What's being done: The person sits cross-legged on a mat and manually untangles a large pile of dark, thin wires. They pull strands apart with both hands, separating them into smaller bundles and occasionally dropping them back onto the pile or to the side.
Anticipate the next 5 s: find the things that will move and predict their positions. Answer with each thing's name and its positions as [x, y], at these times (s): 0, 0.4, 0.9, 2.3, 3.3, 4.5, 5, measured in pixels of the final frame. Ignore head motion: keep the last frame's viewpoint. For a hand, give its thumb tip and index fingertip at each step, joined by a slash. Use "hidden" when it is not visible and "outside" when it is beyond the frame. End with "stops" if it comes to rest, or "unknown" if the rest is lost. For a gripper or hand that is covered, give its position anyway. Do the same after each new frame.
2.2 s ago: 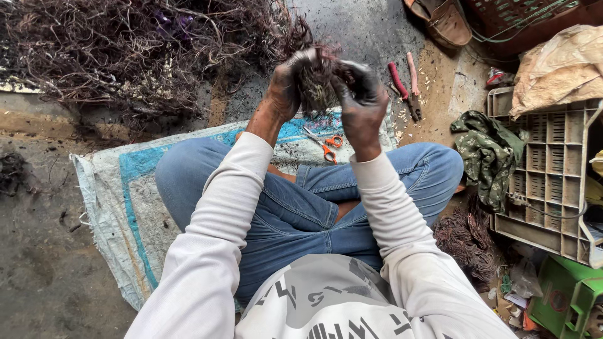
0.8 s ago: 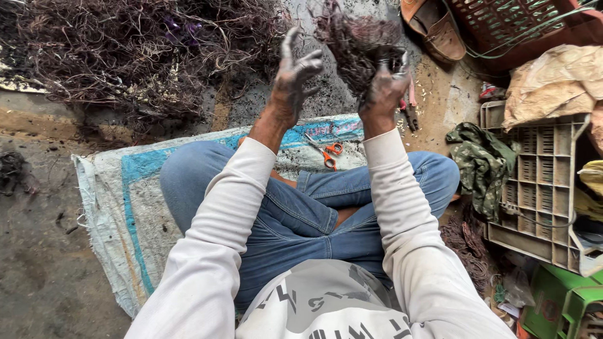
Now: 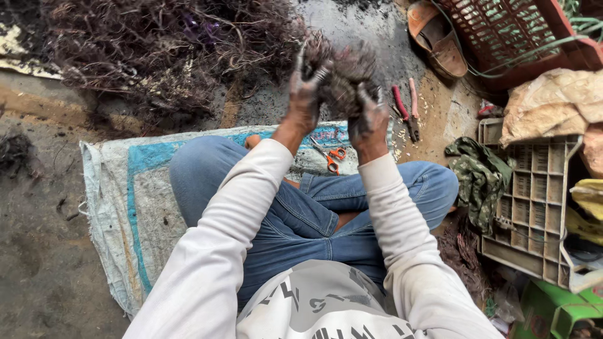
small tangled bundle of dark wires: [343, 77] [324, 86] [315, 94] [344, 106] [338, 109] [341, 98] [335, 100]
left hand: [321, 71]/[310, 54] [318, 103]/[307, 70] [315, 103]/[301, 78] [351, 102]/[338, 99] [348, 109]/[348, 101] [333, 81]/[347, 77] [337, 81]/[347, 78]
right hand: [360, 92]/[361, 80] [361, 62]/[359, 49] [289, 4]/[286, 14] [450, 59]/[437, 53] [432, 81]/[439, 57] [401, 99]/[397, 74] [394, 66]/[397, 64]

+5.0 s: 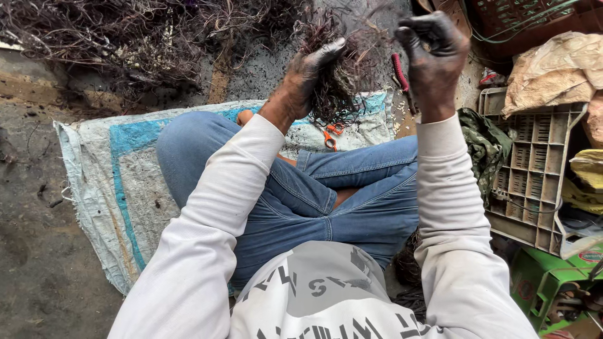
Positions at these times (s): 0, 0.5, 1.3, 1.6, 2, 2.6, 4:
small tangled bundle of dark wires: [332, 71] [329, 68] [334, 65] [336, 64] [336, 64] [328, 57] [334, 62]
left hand: [334, 48]/[345, 45] [334, 52]/[338, 40] [348, 78]/[342, 47] [346, 77]/[343, 53] [346, 74]/[336, 47] [340, 68]/[327, 43] [316, 41]/[334, 39]
right hand: [399, 29]/[403, 26] [409, 34]/[416, 26] [363, 78]/[370, 76] [362, 83]/[358, 75] [375, 78]/[373, 70] [466, 53]/[469, 37] [380, 61]/[377, 60]

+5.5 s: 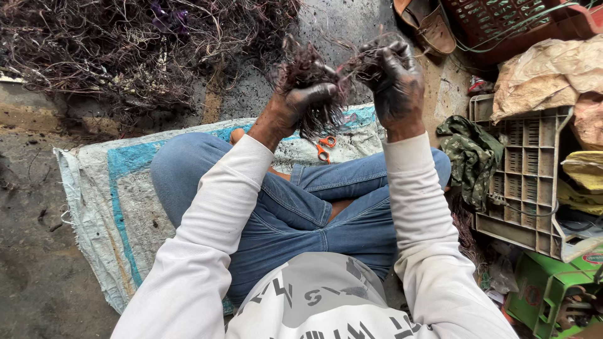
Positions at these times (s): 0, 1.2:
left hand: [330, 91]/[331, 74] [309, 78]/[310, 75]
right hand: [386, 51]/[389, 45] [374, 41]/[379, 38]

